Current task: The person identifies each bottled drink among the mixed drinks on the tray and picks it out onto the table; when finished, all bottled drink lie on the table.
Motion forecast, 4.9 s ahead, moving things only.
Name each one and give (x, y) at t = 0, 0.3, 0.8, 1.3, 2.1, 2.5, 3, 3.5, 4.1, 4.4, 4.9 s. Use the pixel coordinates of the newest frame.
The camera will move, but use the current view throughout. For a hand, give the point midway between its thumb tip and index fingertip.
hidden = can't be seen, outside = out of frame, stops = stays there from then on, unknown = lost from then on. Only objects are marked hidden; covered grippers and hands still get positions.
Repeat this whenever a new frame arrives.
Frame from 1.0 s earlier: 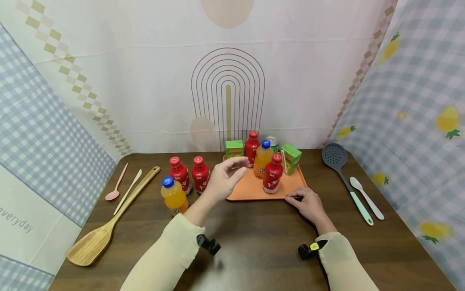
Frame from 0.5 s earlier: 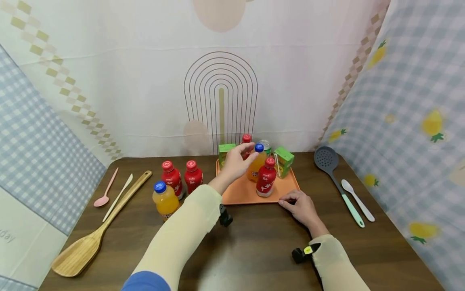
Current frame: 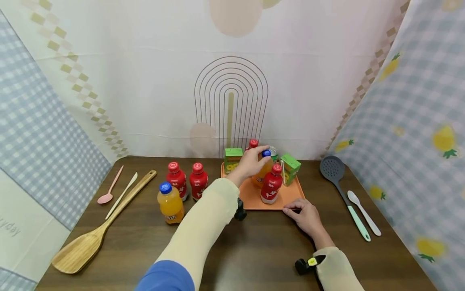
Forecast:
orange soda bottle with blue cap: (263, 171) (263, 171) (261, 174) (259, 177) (256, 181) (254, 185) (251, 188) stops
left hand: (271, 151) (271, 152) (269, 155) (269, 157) (264, 162) (261, 166) (258, 169) (255, 171) stops

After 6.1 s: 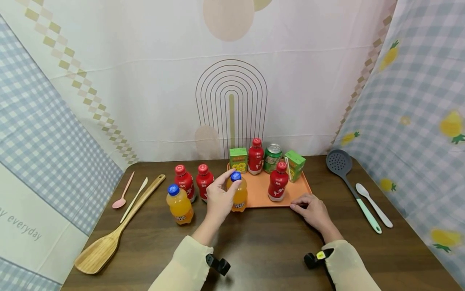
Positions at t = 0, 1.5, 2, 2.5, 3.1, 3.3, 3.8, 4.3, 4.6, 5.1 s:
orange soda bottle with blue cap: (238, 193) (205, 205) stops
left hand: (240, 174) (206, 185) (206, 184) (204, 185) (204, 185) (203, 184) (203, 184) (203, 184) (201, 183) (233, 183)

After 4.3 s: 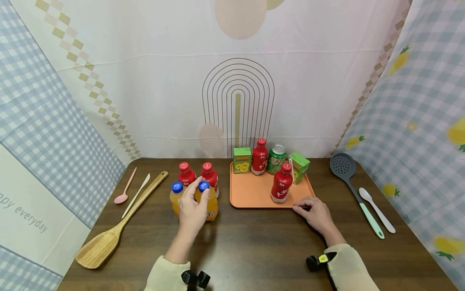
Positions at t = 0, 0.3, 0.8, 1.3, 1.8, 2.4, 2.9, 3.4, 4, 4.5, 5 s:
left hand: (207, 183) (206, 181) (238, 182) (280, 173) (292, 167) (293, 165) (291, 166) (290, 167) (289, 169) (287, 170) (283, 171)

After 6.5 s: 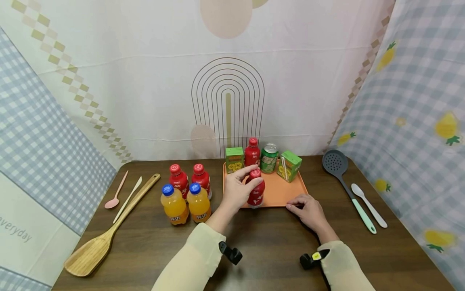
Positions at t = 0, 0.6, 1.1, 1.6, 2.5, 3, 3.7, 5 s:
red bottle with red cap: (256, 189) (249, 207) (224, 227) (204, 231) (177, 232) (167, 230) stops
left hand: (262, 170) (255, 188) (230, 209) (209, 214) (181, 216) (169, 214) stops

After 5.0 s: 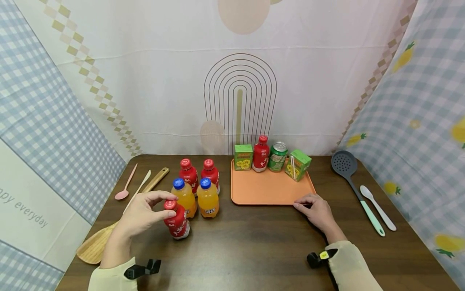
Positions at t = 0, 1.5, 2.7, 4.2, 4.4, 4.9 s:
red bottle with red cap: (261, 154) (261, 154) (262, 154) (265, 161) (267, 164) (268, 172)
left hand: (177, 205) (230, 202) (268, 141) (273, 147) (274, 149) (276, 157)

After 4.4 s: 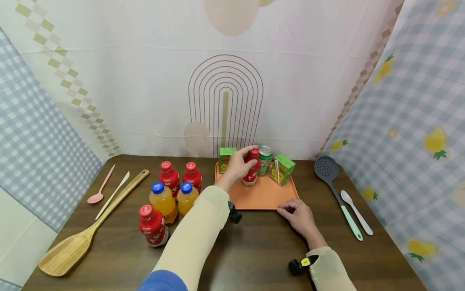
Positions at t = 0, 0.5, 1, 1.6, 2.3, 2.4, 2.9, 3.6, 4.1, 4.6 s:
red bottle with red cap: (251, 167) (253, 176) (254, 181) (253, 188) (253, 189) (253, 189) (252, 189) (248, 194) (243, 205) (236, 217)
left hand: (259, 153) (261, 161) (262, 167) (262, 171) (261, 173) (261, 173) (259, 172) (255, 176) (252, 187) (245, 200)

